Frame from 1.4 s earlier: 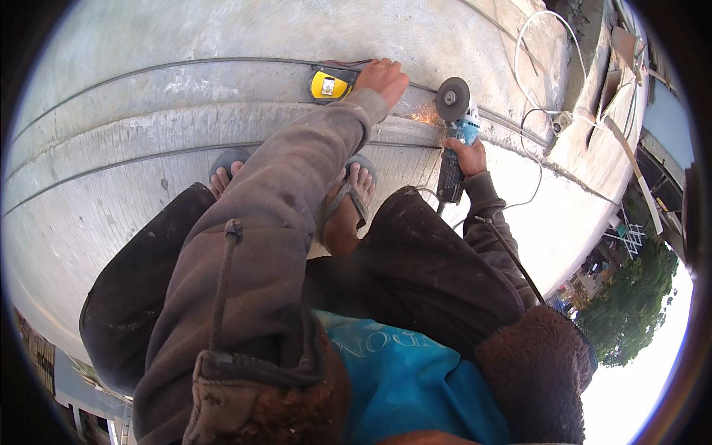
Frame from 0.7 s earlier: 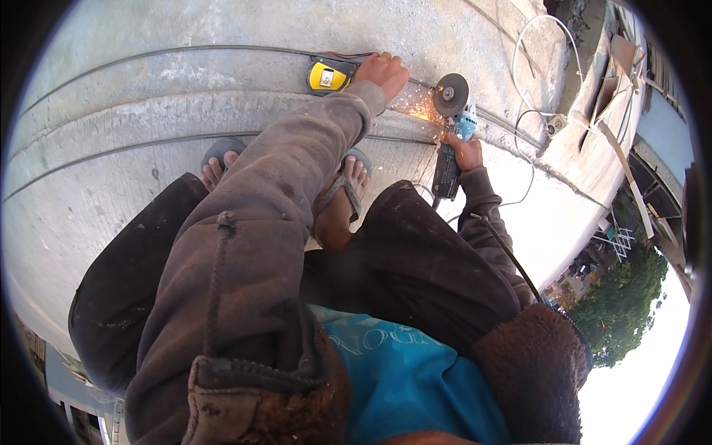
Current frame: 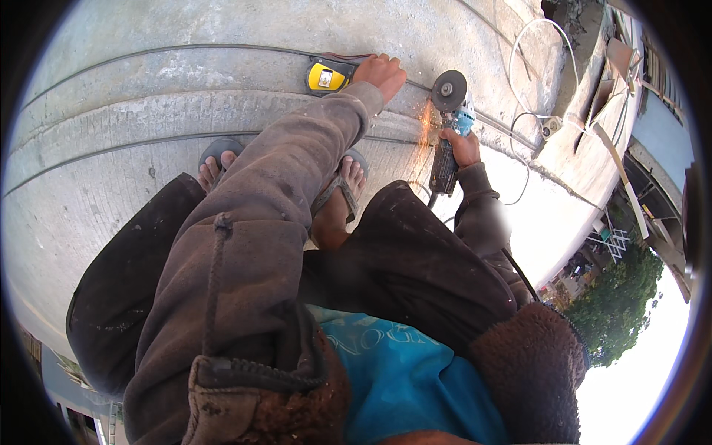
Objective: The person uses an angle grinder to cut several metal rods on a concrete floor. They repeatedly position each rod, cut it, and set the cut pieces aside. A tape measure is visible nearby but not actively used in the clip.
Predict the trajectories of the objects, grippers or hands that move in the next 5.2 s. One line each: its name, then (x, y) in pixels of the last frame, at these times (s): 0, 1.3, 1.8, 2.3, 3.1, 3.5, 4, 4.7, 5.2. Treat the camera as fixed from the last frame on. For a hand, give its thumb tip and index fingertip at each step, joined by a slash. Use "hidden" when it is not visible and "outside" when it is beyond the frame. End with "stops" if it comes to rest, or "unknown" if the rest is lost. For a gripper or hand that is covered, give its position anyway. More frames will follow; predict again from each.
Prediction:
left hand: (386, 81)/(389, 81) (386, 82)/(388, 81) (387, 82)/(389, 81) (387, 82)/(388, 80) (390, 84)/(385, 76) (389, 85)/(384, 76) (401, 81)/(387, 80) stops

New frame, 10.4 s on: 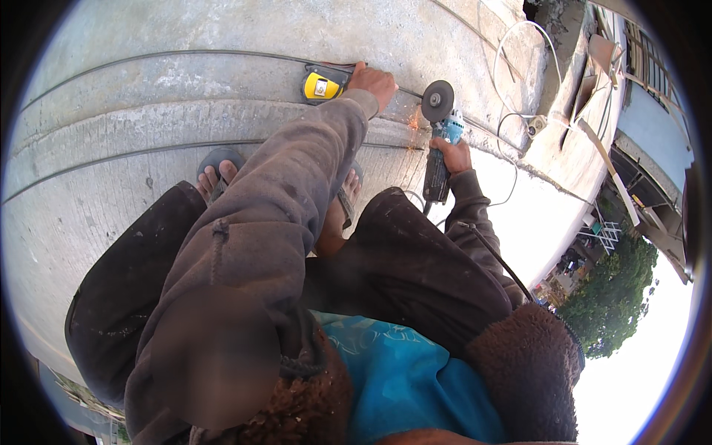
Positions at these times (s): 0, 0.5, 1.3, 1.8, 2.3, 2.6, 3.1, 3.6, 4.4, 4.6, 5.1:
blue angle grinder: (445, 137) (445, 134) (443, 137) (470, 165) (475, 222) (479, 223) (479, 229) (477, 240) stops
long thin metal rod: (225, 51) (224, 52) (224, 52) (228, 48) (206, 54) (255, 67) (236, 144) (274, 109) (430, 107) (433, 108) (410, 114)
long thin metal rod: (177, 146) (177, 146) (177, 146) (177, 146) (177, 146) (177, 146) (177, 146) (160, 117) (404, 126) (409, 126) (392, 137)
left hand: (394, 87)/(384, 87) (392, 88)/(384, 88) (394, 88)/(383, 88) (387, 78)/(384, 75) (146, 66)/(143, 51) (122, 76)/(117, 75) (127, 167)/(118, 144) (132, 144)/(125, 132) (411, 119)/(408, 100) (410, 120)/(405, 101) (390, 133)/(382, 109)
right hand: (433, 142)/(436, 140) (436, 138)/(437, 139) (433, 143)/(435, 143) (463, 162)/(460, 161) (470, 218)/(466, 215) (477, 218)/(468, 215) (482, 224)/(472, 219) (478, 235)/(470, 231) stops

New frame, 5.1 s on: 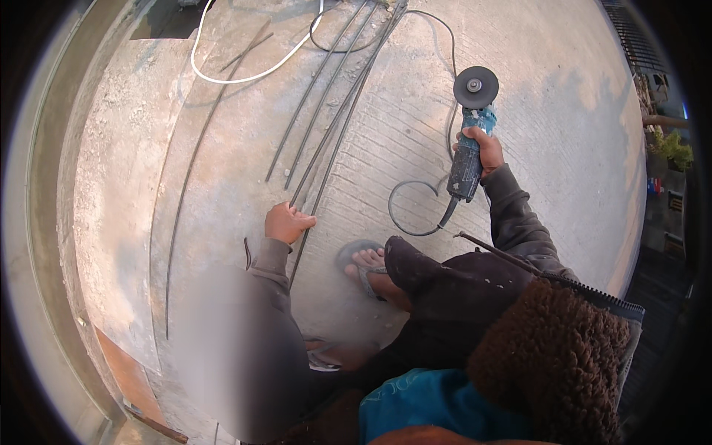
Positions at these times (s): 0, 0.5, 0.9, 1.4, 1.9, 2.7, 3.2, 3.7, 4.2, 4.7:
blue angle grinder: (474, 131) (469, 133) (477, 145) (472, 140) (478, 139) (471, 148) (469, 147) (465, 145) (410, 171) (379, 186)
long thin metal rod: (285, 218) (276, 213) (242, 206) (227, 271) stops
long thin metal rod: (305, 238) (310, 265) (310, 265) (310, 265) (310, 265) (310, 265) (310, 265) (310, 265) (297, 270) (291, 294)
short thin metal rod: (326, 92) (326, 92) (326, 92) (326, 92) (327, 98) (373, 83) (374, 78) (364, 115) stops
left hand: (313, 219)/(294, 216) (290, 203)/(282, 216) (254, 188)/(249, 195) (296, 136)/(288, 131) (317, 141)/(313, 135) (352, 156)/(351, 155) (354, 149)/(351, 151) (341, 150)/(334, 153) (325, 224)/(316, 219) (325, 221)/(325, 218)
right hand: (468, 129)/(461, 134) (464, 132)/(457, 136) (470, 142)/(466, 145) (465, 137)/(461, 142) (471, 138)/(466, 142) (464, 149)/(461, 151) (462, 149)/(459, 149) (459, 146)/(456, 147) (406, 187)/(405, 172) (381, 205)/(382, 183)

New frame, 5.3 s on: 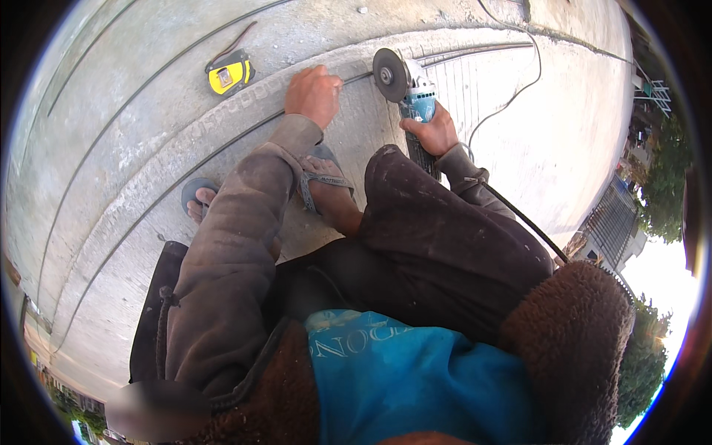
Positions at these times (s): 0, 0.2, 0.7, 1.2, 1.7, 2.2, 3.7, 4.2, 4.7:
blue angle grinder: (416, 107) (415, 105) (418, 104) (425, 102) (425, 96) (425, 97) (422, 93) (428, 100) (428, 94)
long thin metal rod: (245, 132) (244, 132) (237, 138) (234, 140) (237, 140) (238, 140) (232, 143) (241, 137) (241, 137)
right hand: (404, 123)/(415, 107) (403, 122)/(414, 106) (406, 121)/(416, 106) (413, 117)/(420, 104) (416, 111)/(424, 95) (413, 112)/(422, 97) (414, 109)/(419, 93) (418, 118)/(426, 104) (418, 110)/(424, 97)

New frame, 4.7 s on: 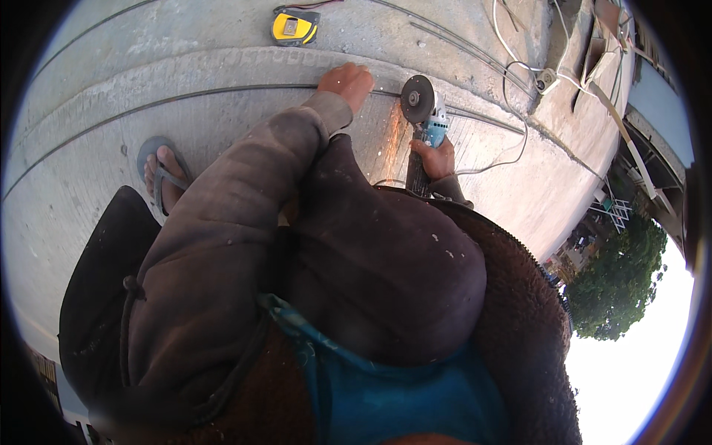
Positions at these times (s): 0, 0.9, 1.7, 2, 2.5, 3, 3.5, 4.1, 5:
blue angle grinder: (427, 133) (428, 136) (428, 137) (430, 130) (431, 132) (434, 134) (466, 172) (526, 162) (545, 164)
long thin metal rod: (267, 87) (266, 86) (264, 85) (264, 86) (264, 85) (266, 86) (256, 88) (283, 107) (267, 111)
left hand: (365, 88)/(360, 85) (366, 88)/(362, 85) (363, 88)/(362, 88) (364, 87)/(362, 88) (363, 87)/(363, 88) (363, 90)/(364, 89) (365, 95)/(357, 92) (387, 116)/(362, 114) (445, 120)/(408, 114)
right hand: (414, 143)/(422, 134) (414, 146)/(420, 139) (414, 148)/(421, 140) (415, 141)/(422, 136) (416, 143)/(421, 137) (421, 140)/(423, 137) (455, 171)/(453, 164) (529, 158)/(524, 146) (546, 158)/(542, 147)

